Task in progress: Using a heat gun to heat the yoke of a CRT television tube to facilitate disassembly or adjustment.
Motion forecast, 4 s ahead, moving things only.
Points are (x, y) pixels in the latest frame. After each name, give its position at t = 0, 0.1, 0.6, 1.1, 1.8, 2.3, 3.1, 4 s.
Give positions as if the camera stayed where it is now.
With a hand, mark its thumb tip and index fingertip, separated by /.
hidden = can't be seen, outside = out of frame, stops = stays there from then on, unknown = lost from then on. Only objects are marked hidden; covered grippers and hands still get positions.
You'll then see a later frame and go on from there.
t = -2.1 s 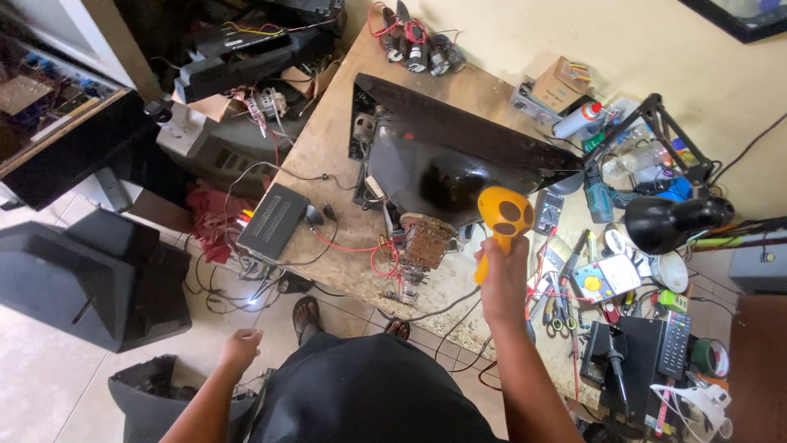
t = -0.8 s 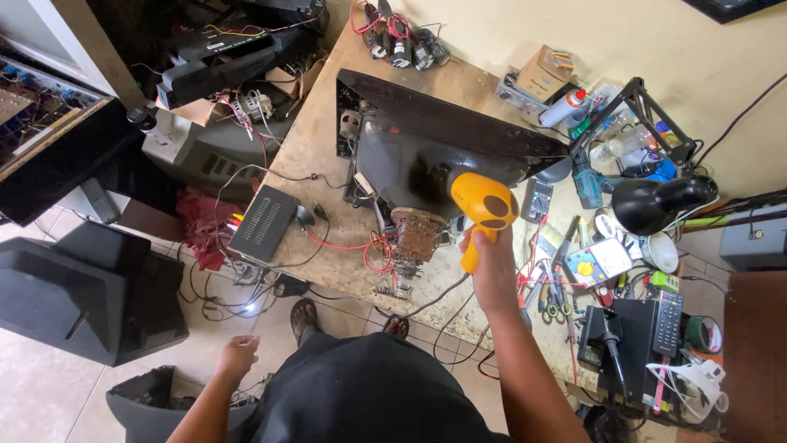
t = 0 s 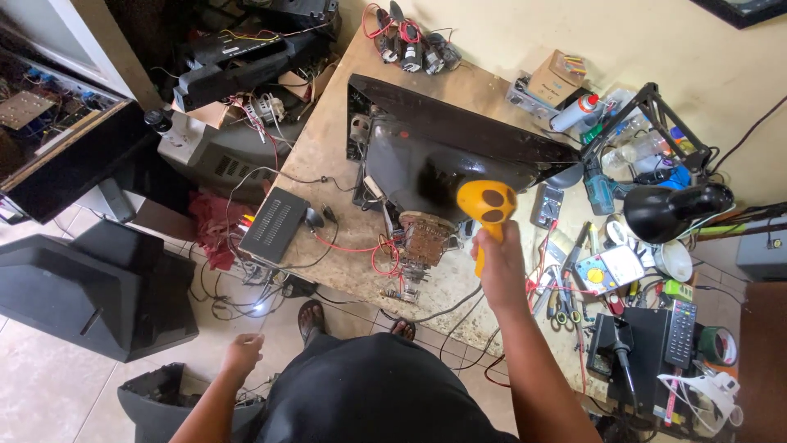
yellow hair dryer: (487, 207) (471, 210) (499, 205) (472, 208) (555, 260) (501, 293) (473, 291) (473, 291)
left hand: (261, 336)/(258, 339) (261, 335)/(258, 339) (266, 334)/(262, 339) (263, 337)/(259, 341) (271, 343)/(264, 341) (319, 295)/(310, 297) (351, 228)/(349, 214) (303, 271)/(299, 265)
right hand: (481, 233)/(482, 228) (471, 237)/(466, 220) (489, 230)/(490, 215) (472, 236)/(468, 227) (556, 288)/(546, 276) (487, 306)/(497, 308) (499, 291)/(512, 270) (483, 216)/(491, 191)

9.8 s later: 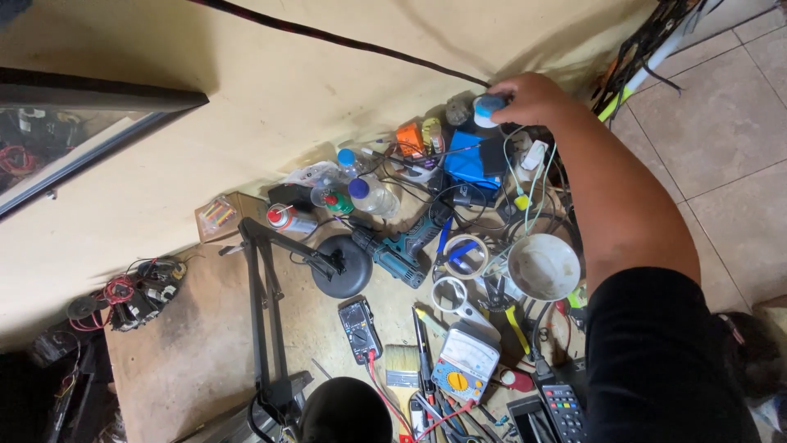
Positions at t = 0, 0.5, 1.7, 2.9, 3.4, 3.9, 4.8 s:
small white plastic jar: (486, 114) (504, 405) outside outside outside outside outside
blue jar lid: (491, 103) (511, 385) outside outside stops
right hand: (494, 123)/(490, 90) (519, 416)/(500, 370) outside (496, 404)/(495, 404) (485, 416)/(483, 419) outside outside

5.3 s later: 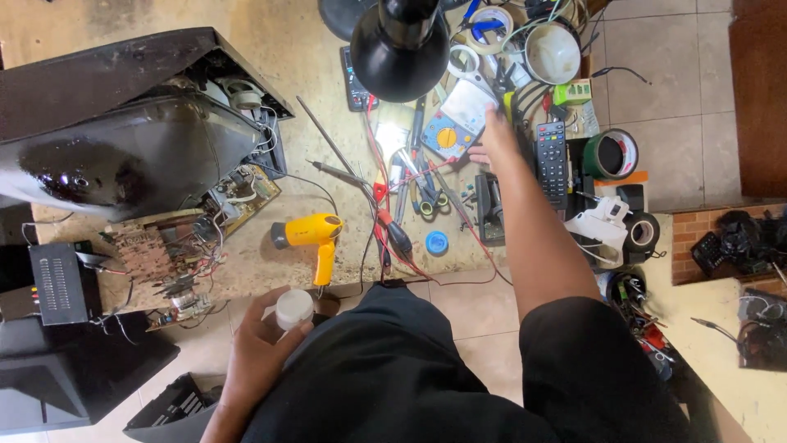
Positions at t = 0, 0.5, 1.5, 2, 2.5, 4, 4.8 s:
small white plastic jar: (294, 309) (296, 304) (288, 315) (287, 321) (283, 321) (299, 309) (307, 297)
analog multimeter with yellow dial: (457, 121) (438, 114) (438, 114) (438, 114) (438, 114) (426, 119) (410, 116)
left hand: (309, 328)/(289, 292) (311, 323)/(289, 288) (303, 335)/(281, 298) (302, 341)/(279, 305) (300, 340)/(273, 305) (315, 327)/(293, 295) (325, 315)/(300, 281)
right hand: (489, 105)/(493, 116) (480, 143)/(490, 138) (492, 131)/(500, 124) (470, 153)/(464, 149) (432, 167)/(438, 167) (453, 90)/(452, 89) (478, 143)/(471, 128)

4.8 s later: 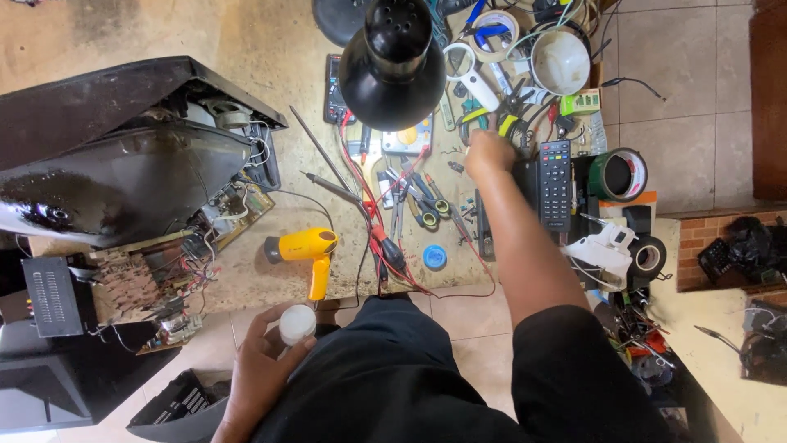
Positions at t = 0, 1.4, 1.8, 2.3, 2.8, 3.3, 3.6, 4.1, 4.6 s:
small white plastic jar: (296, 325) (289, 337) (292, 335) (287, 334) (286, 333) (282, 340) (281, 343) (289, 344) (302, 334)
black and yellow scissors: (429, 207) (422, 207) (406, 217) stops
left hand: (315, 345)/(289, 308) (304, 358)/(281, 322) (307, 357)/(284, 318) (302, 356)/(281, 316) (300, 355)/(282, 315) (295, 361)/(278, 321) (295, 364)/(277, 324) (303, 365)/(283, 325) (314, 354)/(297, 317)
right hand: (477, 159)/(470, 141) (429, 189)/(439, 180) (414, 236)/(422, 215) (448, 256)/(449, 242) (454, 251)/(457, 236) (461, 230)/(466, 225) (459, 232)/(460, 229) (444, 224)/(443, 222) (422, 275)/(413, 275)

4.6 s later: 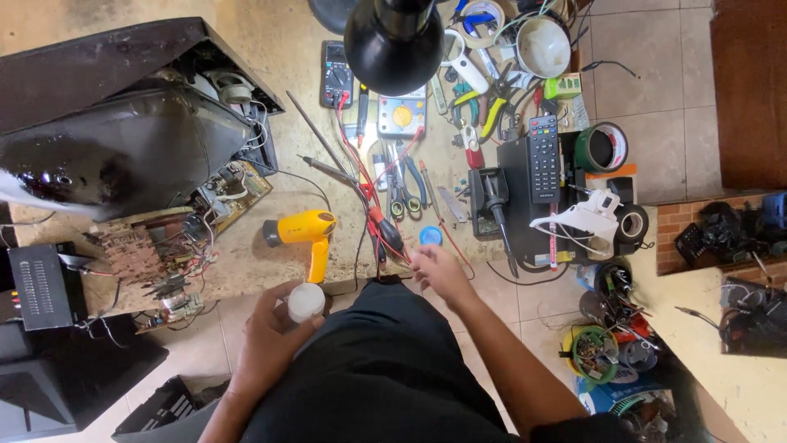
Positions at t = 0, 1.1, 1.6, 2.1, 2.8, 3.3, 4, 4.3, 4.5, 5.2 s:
small white plastic jar: (306, 302) (294, 307) (288, 314) (240, 319) (216, 305) (211, 315) (200, 316) (206, 315) (204, 316) (185, 332)
small thin dark stick: hidden hidden hidden (391, 169) (283, 252) (256, 277) (241, 296) (248, 280) (216, 305) (194, 324)
left hand: (319, 320)/(300, 285) (310, 325)/(285, 291) (307, 327)/(276, 298) (264, 333)/(229, 301) (239, 329)/(200, 289) (232, 339)/(196, 298) (223, 343)/(187, 300) (225, 339)/(190, 298) (222, 337)/(185, 297) (208, 339)/(163, 319)
right hand: (420, 246)/(411, 249) (456, 141)/(458, 133) (398, 176)/(402, 162) (390, 179)/(388, 165) (292, 257)/(282, 245) (267, 282)/(260, 272) (242, 291)/(242, 277) (257, 279)/(257, 266) (226, 316)/(227, 299) (197, 331)/(201, 315)

